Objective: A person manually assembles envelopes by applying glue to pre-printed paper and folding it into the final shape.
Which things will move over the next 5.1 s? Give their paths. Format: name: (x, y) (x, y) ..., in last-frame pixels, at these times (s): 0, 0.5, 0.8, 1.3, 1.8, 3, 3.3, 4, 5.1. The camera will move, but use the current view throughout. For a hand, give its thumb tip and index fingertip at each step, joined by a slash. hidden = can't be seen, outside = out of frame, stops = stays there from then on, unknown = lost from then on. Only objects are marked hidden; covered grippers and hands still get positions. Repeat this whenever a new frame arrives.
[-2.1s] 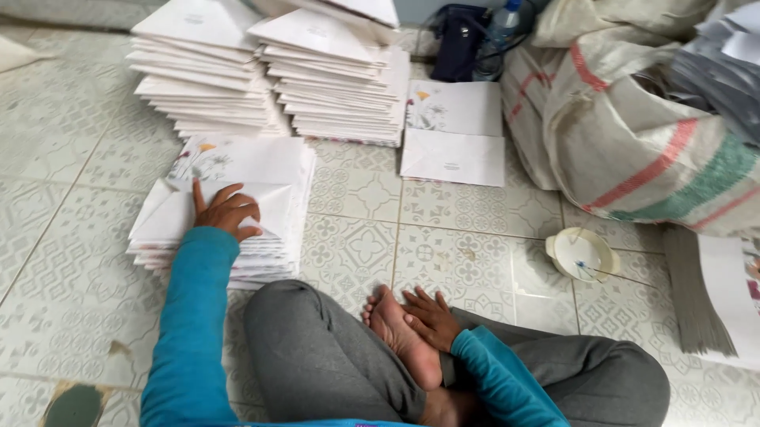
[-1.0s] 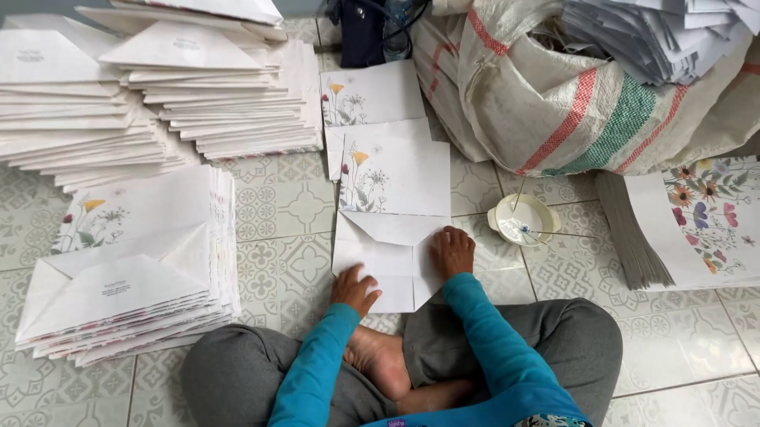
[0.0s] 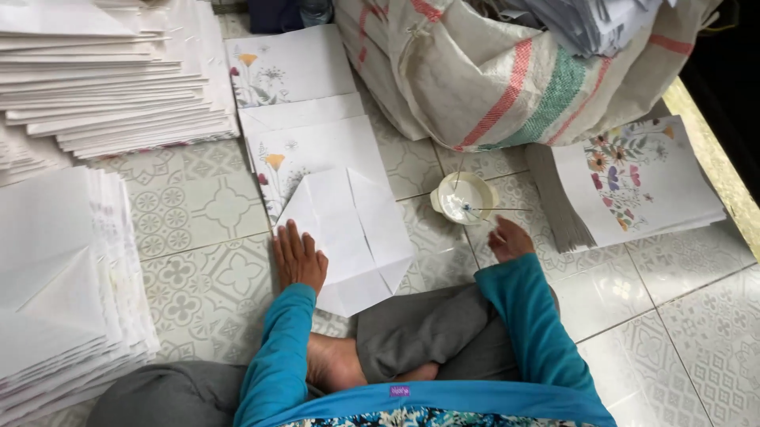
thin glue stick with blue tip: (499, 210) (495, 204) (496, 196) (492, 199) (485, 207) (444, 204) (330, 205) (309, 185) (294, 210)
left hand: (321, 252)/(306, 233) (318, 246)/(306, 226) (319, 242)/(307, 224) (319, 240)/(307, 224) (319, 239)/(307, 224) (321, 242)/(309, 219) stops
right hand: (501, 216)/(508, 222) (501, 199)/(499, 200) (494, 191)/(491, 196) (489, 193)/(489, 198) (473, 203)/(474, 200) (443, 203)/(444, 205) (335, 207)/(334, 202) (311, 188)/(307, 183) (296, 212)/(292, 209)

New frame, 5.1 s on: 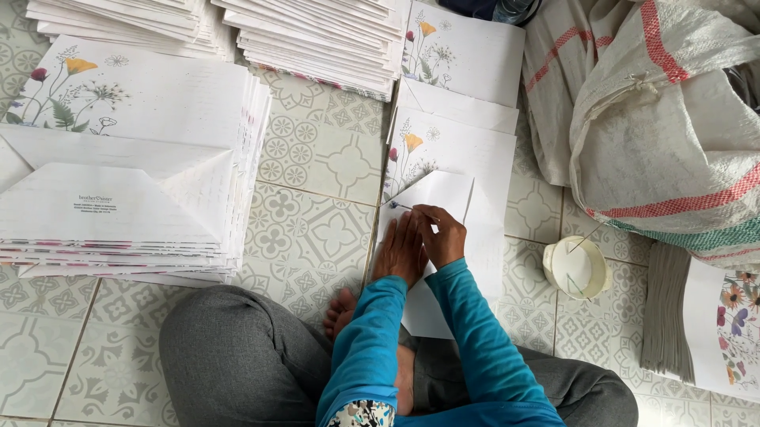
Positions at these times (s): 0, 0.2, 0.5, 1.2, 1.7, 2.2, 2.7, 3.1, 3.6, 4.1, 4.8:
thin glue stick with blue tip: (425, 212) (435, 202) (448, 191) (456, 183) (515, 188) (503, 199) (522, 212) (506, 187) (517, 207) (535, 224) (548, 279)
right hand: (420, 212)/(418, 208) (431, 202)/(429, 196) (443, 193)/(441, 187) (450, 184)/(448, 178) (513, 190)/(509, 184) (499, 199)/(493, 196) (514, 211)/(510, 210) (493, 185)/(491, 182) (510, 204)/(505, 204) (527, 221)/(522, 219) (543, 280)/(542, 274)

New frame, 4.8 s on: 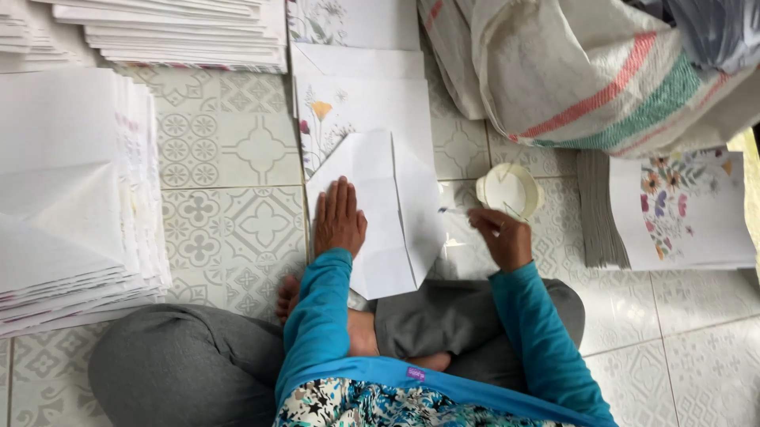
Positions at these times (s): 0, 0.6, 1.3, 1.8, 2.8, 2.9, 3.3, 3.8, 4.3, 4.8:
thin glue stick with blue tip: (477, 215) (453, 283) (451, 282) (459, 260) (441, 281) (433, 281) (428, 289) (416, 292) (527, 217) (528, 217)
right hand: (474, 217)/(471, 211) (444, 286)/(435, 280) (442, 287)/(433, 283) (456, 261)/(456, 256) (443, 279)/(442, 275) (435, 281)/(432, 278) (426, 288)/(419, 283) (417, 293)/(407, 288) (521, 215)/(520, 209) (532, 215)/(528, 213)

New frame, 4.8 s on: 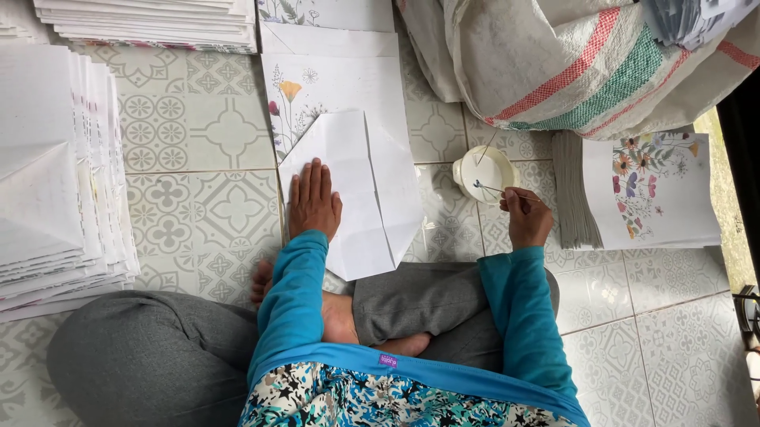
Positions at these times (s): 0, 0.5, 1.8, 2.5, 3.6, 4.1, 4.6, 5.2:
thin glue stick with blue tip: (506, 193) (488, 207) (380, 267) (403, 253) (517, 192) (513, 197) (525, 194) (404, 245)
left hand: (337, 194)/(325, 167) (338, 194)/(326, 168) (336, 192)/(325, 165) (339, 181)/(324, 156) (351, 220)/(355, 204) (386, 293)/(380, 271) (344, 272)/(334, 274) (346, 236)/(337, 215)
right hand: (510, 191)/(506, 189) (484, 203)/(481, 203) (372, 268)/(366, 270) (399, 254)/(394, 254) (518, 189)/(515, 189) (510, 194)/(510, 194) (524, 192)/(521, 191) (399, 245)/(399, 241)

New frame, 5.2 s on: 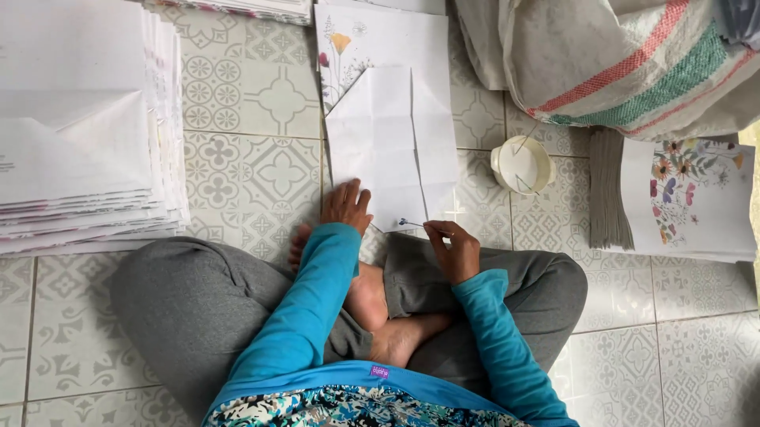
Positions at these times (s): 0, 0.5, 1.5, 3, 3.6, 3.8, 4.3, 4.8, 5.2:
thin glue stick with blue tip: (433, 228) (446, 228) (426, 233) (388, 211) (372, 193) (380, 202) (373, 196) (397, 214) (389, 217)
left hand: (372, 216)/(365, 195) (372, 213)/(365, 192) (371, 213)/(365, 191) (336, 190)/(344, 182) stops
right hand: (428, 227)/(428, 224) (438, 227)/(436, 224) (417, 231)/(412, 228) (386, 209)/(379, 209) (364, 190)/(359, 189) (374, 200)/(369, 198) (364, 196)/(359, 195) (384, 211)/(378, 212) (383, 217)/(378, 218)

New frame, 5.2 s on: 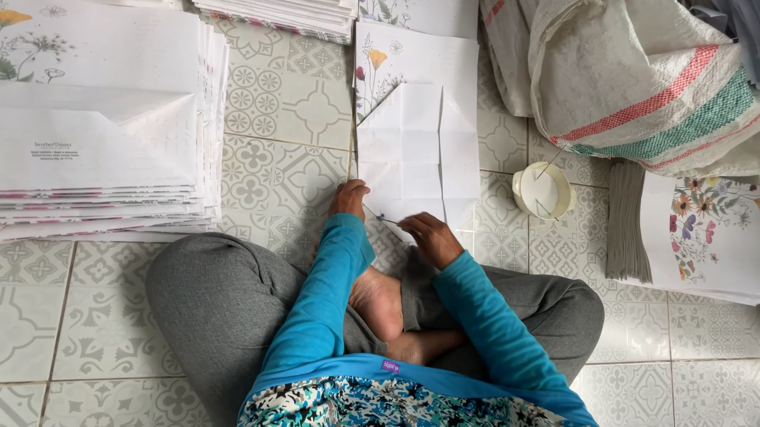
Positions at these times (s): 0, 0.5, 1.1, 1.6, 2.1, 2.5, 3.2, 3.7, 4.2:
thin glue stick with blue tip: (411, 227) (423, 226) (459, 229) (568, 217) stops
left hand: (358, 202)/(368, 193) (358, 201)/(367, 193) (356, 199)/(363, 191) (357, 188)/(350, 189) (378, 147)/(367, 109) (373, 148)/(376, 107) (390, 165)/(386, 146) (392, 171)/(396, 141) (395, 174)/(395, 143)
right hand: (405, 227)/(400, 227) (409, 226)/(405, 226) (464, 233)/(457, 233) (576, 216)/(572, 214) (620, 222)/(667, 227) (478, 162)/(497, 111) (434, 178)/(423, 159) (433, 179)/(421, 155) (465, 229)/(450, 196)

